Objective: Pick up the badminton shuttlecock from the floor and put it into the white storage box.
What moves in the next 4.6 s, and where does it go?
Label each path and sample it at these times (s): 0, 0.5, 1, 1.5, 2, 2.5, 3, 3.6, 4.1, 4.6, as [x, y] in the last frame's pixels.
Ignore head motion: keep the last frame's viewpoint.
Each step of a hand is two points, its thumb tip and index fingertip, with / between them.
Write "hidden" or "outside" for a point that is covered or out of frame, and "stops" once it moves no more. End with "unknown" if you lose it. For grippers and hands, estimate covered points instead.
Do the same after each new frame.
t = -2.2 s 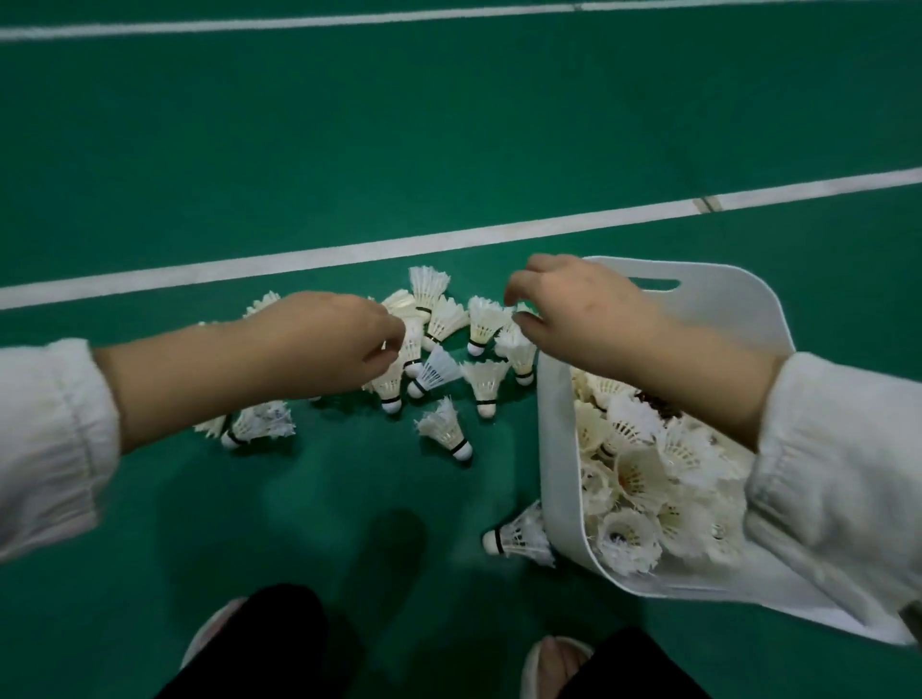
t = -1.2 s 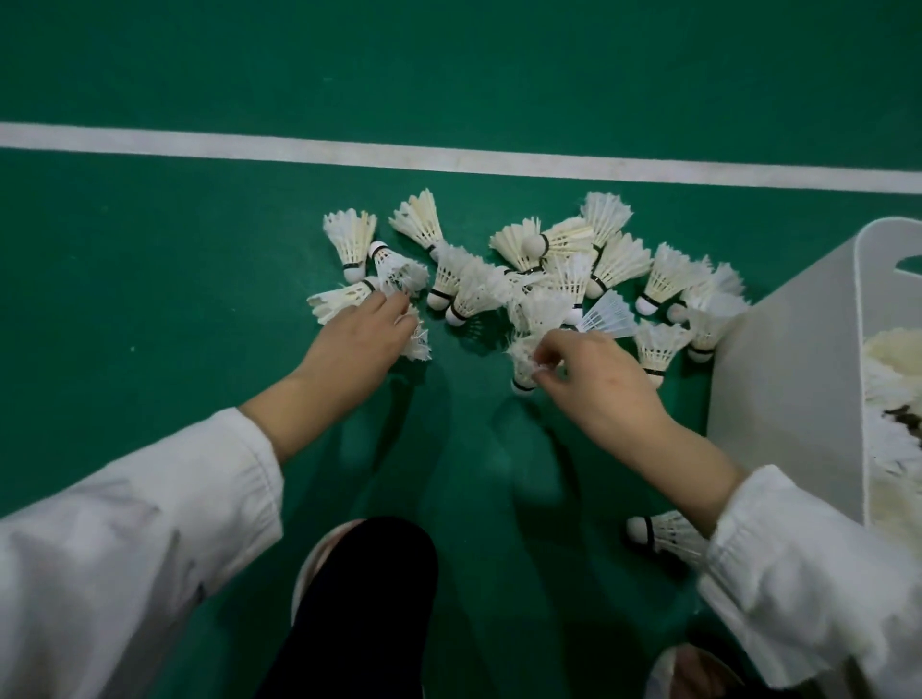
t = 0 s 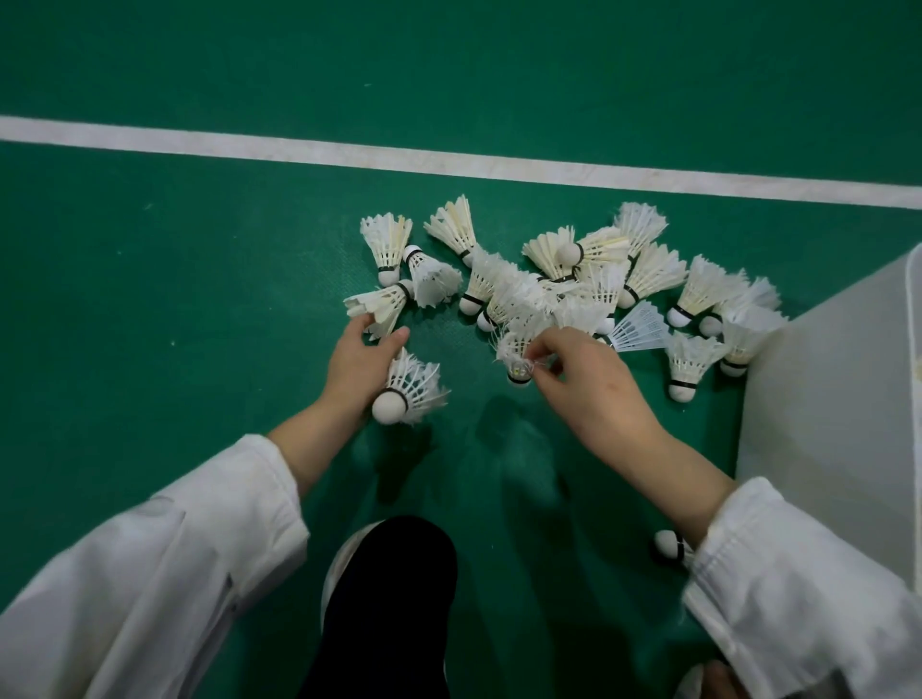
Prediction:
white feather shuttlecock: [519, 353] [568, 346] outside outside outside outside outside hidden hidden hidden
white feather shuttlecock: [409, 389] [396, 437] outside outside outside outside outside hidden hidden hidden
white feather shuttlecock: [379, 307] [451, 318] outside outside outside outside hidden hidden hidden hidden
bluish-white shuttlecock: [635, 330] [635, 330] [635, 330] [635, 330] [635, 330] [635, 330] [635, 330] [635, 330] [635, 330] [617, 348]
white feather shuttlecock: [581, 317] [581, 317] [581, 317] [581, 317] [581, 317] [581, 317] [581, 317] [581, 317] [583, 330] [570, 371]
left hand: [405, 325]/[379, 313] [429, 338]/[436, 329] outside outside outside outside outside [830, 321]/[815, 332] [608, 324]/[606, 286] [598, 359]/[581, 365]
right hand: [536, 360]/[525, 353] [585, 337]/[569, 330] outside outside outside outside outside outside [689, 356]/[689, 323] [632, 345]/[627, 351]

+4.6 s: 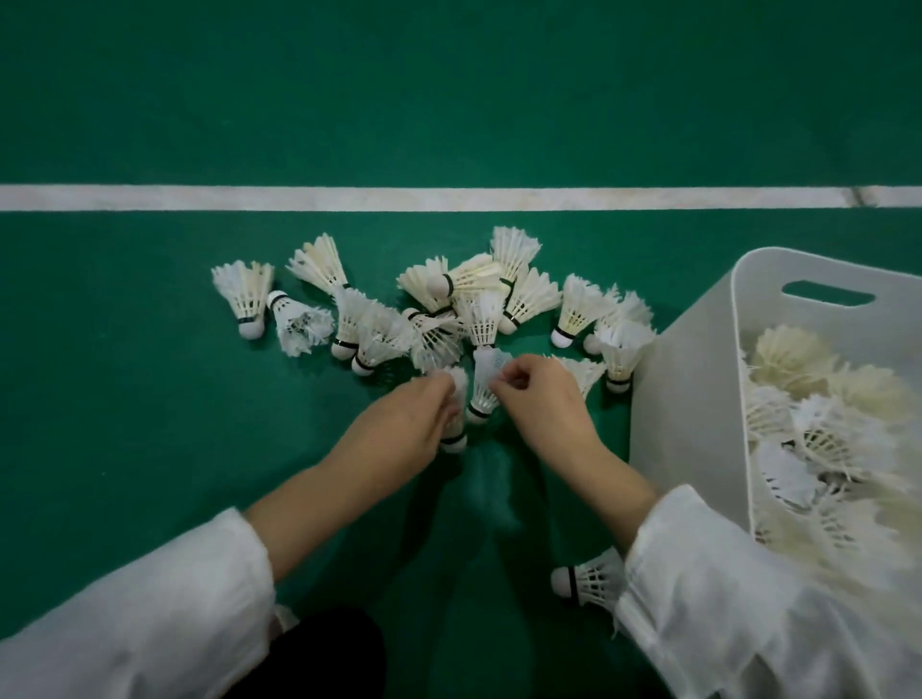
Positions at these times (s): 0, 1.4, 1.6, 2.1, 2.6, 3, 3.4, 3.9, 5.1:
bluish-white shuttlecock: [487, 382] outside outside outside outside outside outside outside hidden
white feather shuttlecock: [451, 408] [494, 369] [695, 411] [806, 633] [802, 643] [843, 652] [921, 529] [871, 526] [854, 528]
white feather shuttlecock: [383, 337] [657, 268] outside outside outside outside [885, 636] [844, 641] [844, 641]
left hand: [461, 400]/[445, 407] [679, 280]/[624, 258] outside outside outside outside outside [870, 571]/[872, 560] [736, 434]/[714, 435]
right hand: [498, 379]/[497, 385] [853, 345]/[845, 363] outside outside outside outside outside/[891, 636] outside [895, 559]/[879, 536]

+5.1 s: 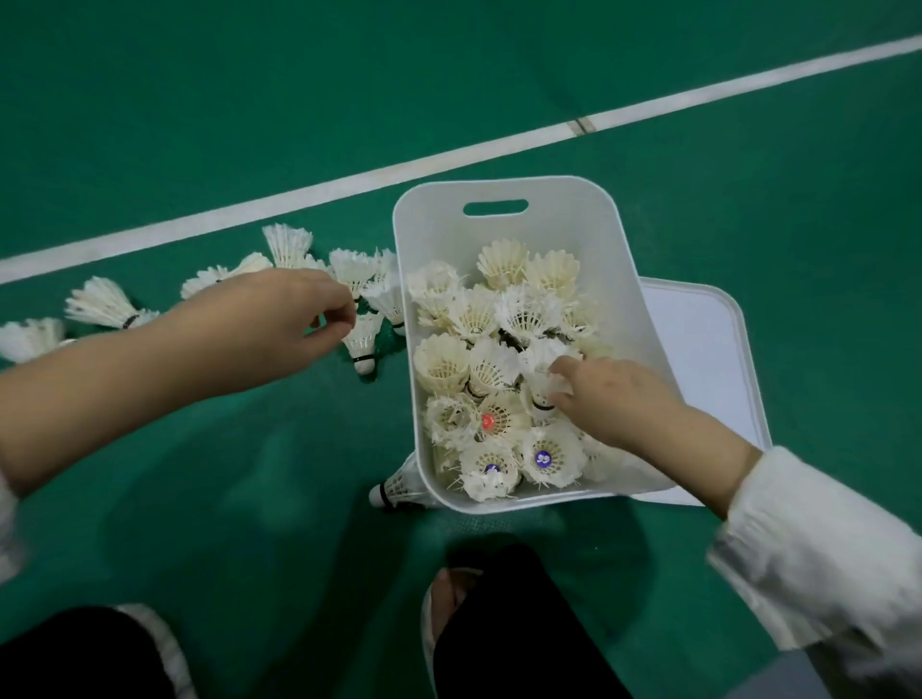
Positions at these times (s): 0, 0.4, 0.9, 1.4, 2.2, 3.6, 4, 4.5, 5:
white feather shuttlecock: [158, 342] [158, 342] [158, 342] [158, 342] [158, 342] [236, 228] [471, 301] [505, 313] [536, 305]
frayed white shuttlecock: [228, 340] [228, 340] [228, 340] [228, 340] [225, 332] [172, 371] [437, 418] [437, 439] [449, 341]
white feather shuttlecock: [402, 489] [402, 489] [372, 496] [253, 426] [248, 368] [326, 180] [506, 337] [550, 379] [550, 379]
left hand: [353, 322]/[354, 329] [238, 327]/[239, 336] [187, 435]/[193, 437] [227, 461]/[221, 397] [182, 375]/[221, 337] [183, 230]/[192, 242] [467, 296]/[456, 310] [494, 327]/[487, 328] [467, 262]/[446, 218]
right hand: [550, 380]/[557, 370] [351, 343]/[364, 331] [371, 485]/[381, 462] [261, 406]/[267, 425] [252, 384]/[262, 381] [356, 196]/[359, 187] [519, 346]/[519, 348] [523, 338]/[525, 267] [543, 314]/[543, 321]

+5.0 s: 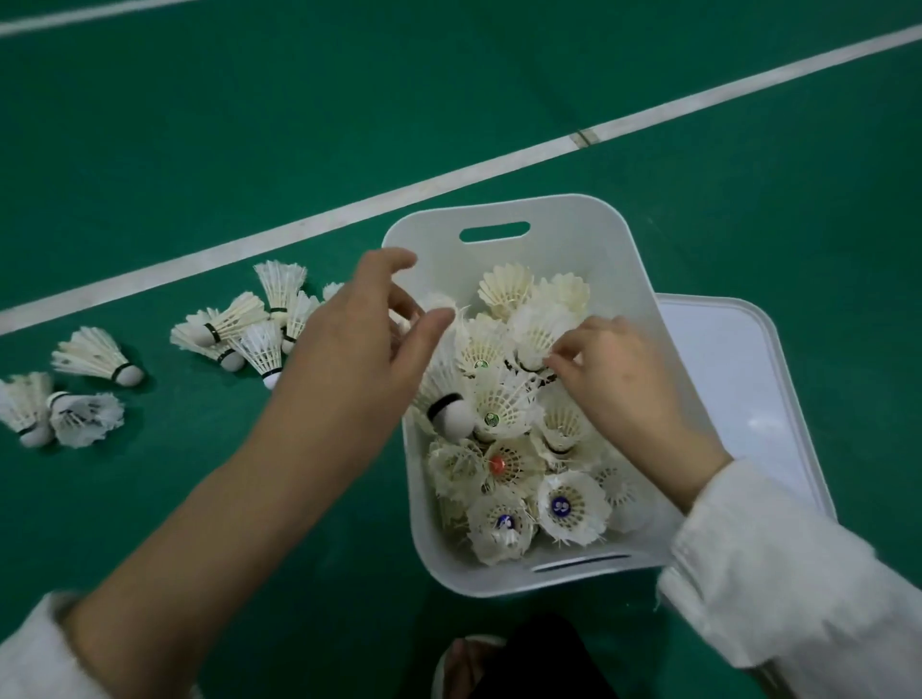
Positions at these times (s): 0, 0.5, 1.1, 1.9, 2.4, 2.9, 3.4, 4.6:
frayed white shuttlecock: [444, 386] [516, 407] [509, 470] hidden hidden hidden hidden hidden
white feather shuttlecock: [346, 372] [346, 372] [346, 372] [339, 382] [333, 409] [167, 431] [150, 426] [184, 312]
frayed white shuttlecock: [84, 417] [84, 417] [84, 417] [84, 417] [84, 417] [86, 405] [63, 459] [68, 474]
white feather shuttlecock: [25, 406] [25, 406] [25, 406] [25, 406] [25, 406] [25, 406] [25, 406] [114, 310]
left hand: [453, 304]/[428, 253] [518, 427]/[518, 431] [418, 442]/[404, 444] [163, 421]/[174, 423] [123, 440]/[128, 446] [36, 470]/[77, 429] [20, 455]/[17, 456] [46, 345]/[39, 356]
right hand: [550, 347]/[551, 353] [526, 378]/[540, 388] [533, 473]/[547, 462] [291, 376]/[289, 344] [294, 391]/[296, 380] [124, 441]/[131, 440] [114, 432]/[121, 434] [193, 321]/[205, 334]

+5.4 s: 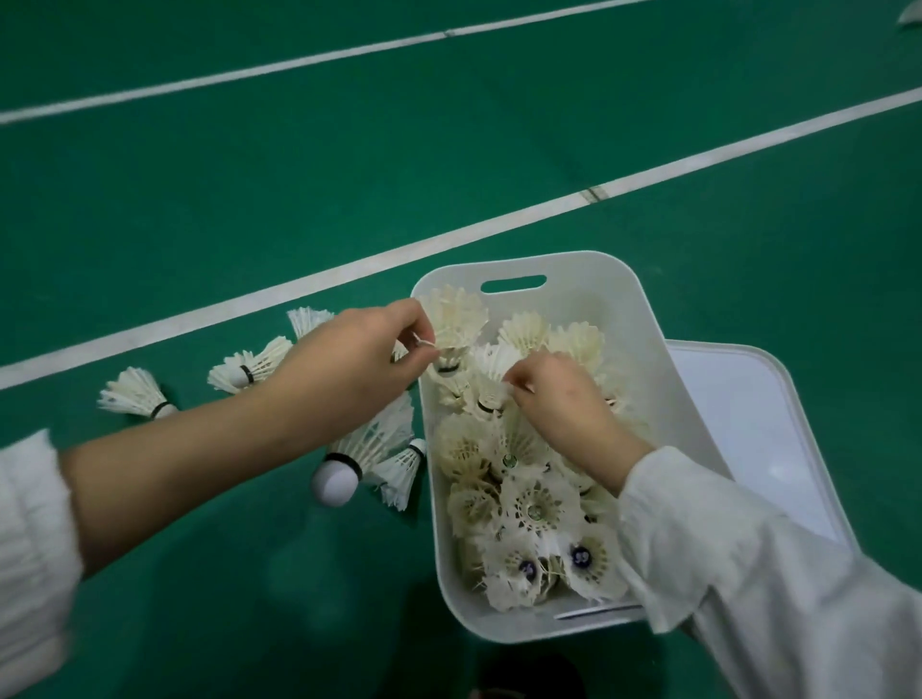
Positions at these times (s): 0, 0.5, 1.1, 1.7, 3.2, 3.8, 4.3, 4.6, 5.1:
frayed white shuttlecock: [362, 451] [395, 450] [466, 348] [480, 361] hidden hidden hidden hidden hidden
white feather shuttlecock: [451, 326] [460, 312] [538, 293] [523, 321] hidden hidden hidden hidden hidden
white feather shuttlecock: [399, 473] [399, 473] [399, 473] [399, 473] [306, 421] [325, 420] [314, 390] [318, 348] [588, 324]
cream feather shuttlecock: [259, 365] [259, 365] [259, 365] [259, 365] hidden [243, 369] [280, 458] [208, 447] [376, 444]
white feather shuttlecock: [288, 395] [288, 395] [288, 395] [288, 395] [288, 395] [288, 395] [305, 417] [264, 345] [488, 291]
left hand: [440, 347]/[433, 349] [453, 335]/[447, 335] [475, 285]/[461, 312] [479, 367]/[484, 370] [238, 371]/[274, 320] [251, 376]/[230, 375] [284, 395]/[286, 397] [244, 352]/[247, 361] [474, 299]/[468, 309]
right hand: [513, 375]/[503, 378] [509, 381]/[487, 364] [550, 313]/[545, 309] [485, 374]/[482, 371] [313, 428]/[323, 416] [317, 415]/[338, 418] [314, 385]/[324, 389] [309, 336]/[325, 336] [606, 319]/[597, 317]

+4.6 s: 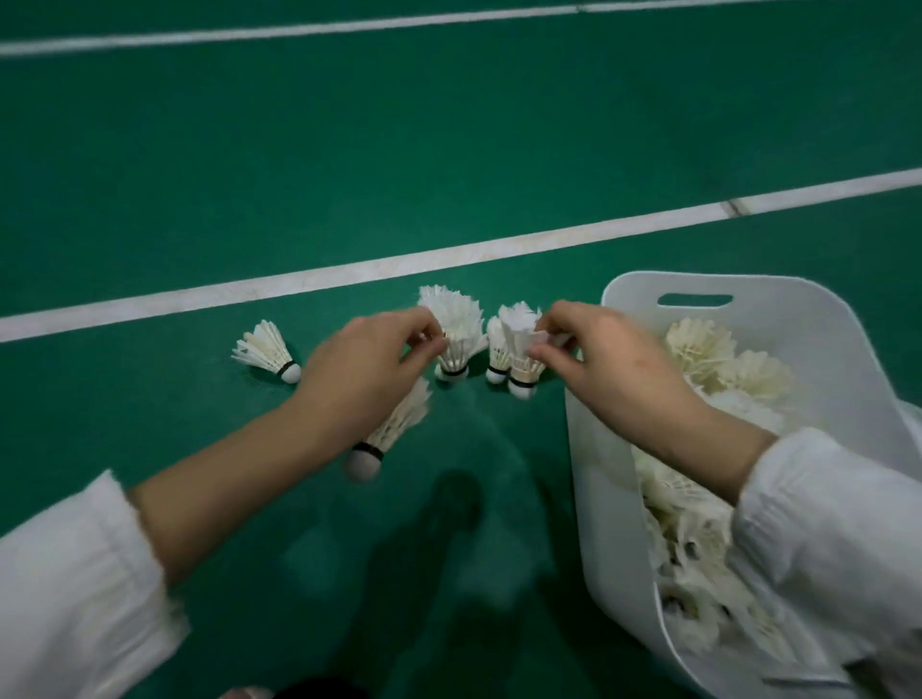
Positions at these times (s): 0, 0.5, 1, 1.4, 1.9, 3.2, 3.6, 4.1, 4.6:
white feather shuttlecock: [526, 346] [891, 380] [802, 476] hidden hidden hidden hidden hidden hidden
cream feather shuttlecock: [389, 429] [664, 481] [715, 617] [739, 622] [752, 389] hidden hidden hidden hidden
white feather shuttlecock: [452, 330] [848, 334] [823, 462] [859, 460] [795, 396] hidden hidden hidden hidden
cream feather shuttlecock: [267, 352] [267, 352] [267, 352] [267, 352] [267, 352] [267, 352] [270, 353] [288, 362] [324, 364]
cream feather shuttlecock: [368, 352] [368, 352] [368, 352] [368, 352] [368, 352] [368, 352] [363, 354] [394, 389] [448, 345]
left hand: [445, 338]/[440, 346] [845, 344]/[803, 348] [812, 476]/[796, 472] [866, 477]/[847, 472] [762, 424]/[759, 425] [367, 423]/[356, 432] [229, 375]/[232, 374] [264, 346]/[249, 331] [327, 330]/[323, 322]
right hand: [524, 332]/[532, 334] outside/[915, 375] [841, 516]/[824, 516] [855, 513]/[822, 462] [842, 433]/[833, 448] [620, 396]/[589, 372] [366, 367]/[352, 353] [382, 369]/[370, 341] [432, 325]/[432, 322]

